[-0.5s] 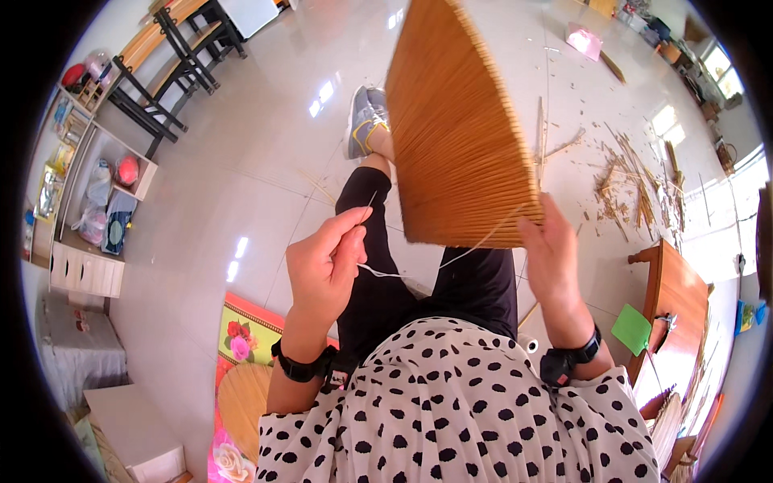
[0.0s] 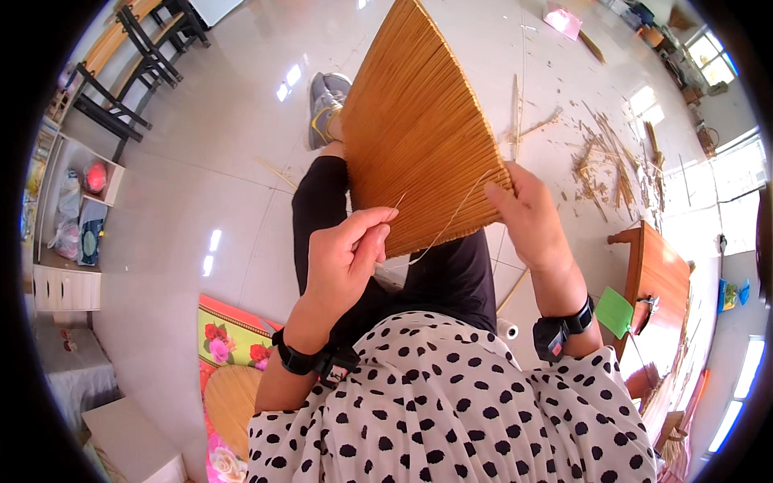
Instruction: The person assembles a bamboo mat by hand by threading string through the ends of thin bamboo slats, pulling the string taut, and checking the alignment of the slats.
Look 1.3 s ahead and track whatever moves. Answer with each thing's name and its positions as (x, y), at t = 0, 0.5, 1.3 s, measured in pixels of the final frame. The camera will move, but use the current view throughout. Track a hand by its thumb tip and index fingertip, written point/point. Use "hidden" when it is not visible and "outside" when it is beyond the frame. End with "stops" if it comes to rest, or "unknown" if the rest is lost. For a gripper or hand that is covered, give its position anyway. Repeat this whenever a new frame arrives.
bamboo slat mat: (417, 135) (438, 122) (408, 150)
thin white string: (441, 232) (483, 197) (449, 233)
left hand: (381, 226)/(393, 212) (432, 219)/(437, 221) (385, 250)/(391, 253)
right hand: (492, 182)/(482, 172) (536, 149)/(513, 148) (495, 188)/(473, 179)

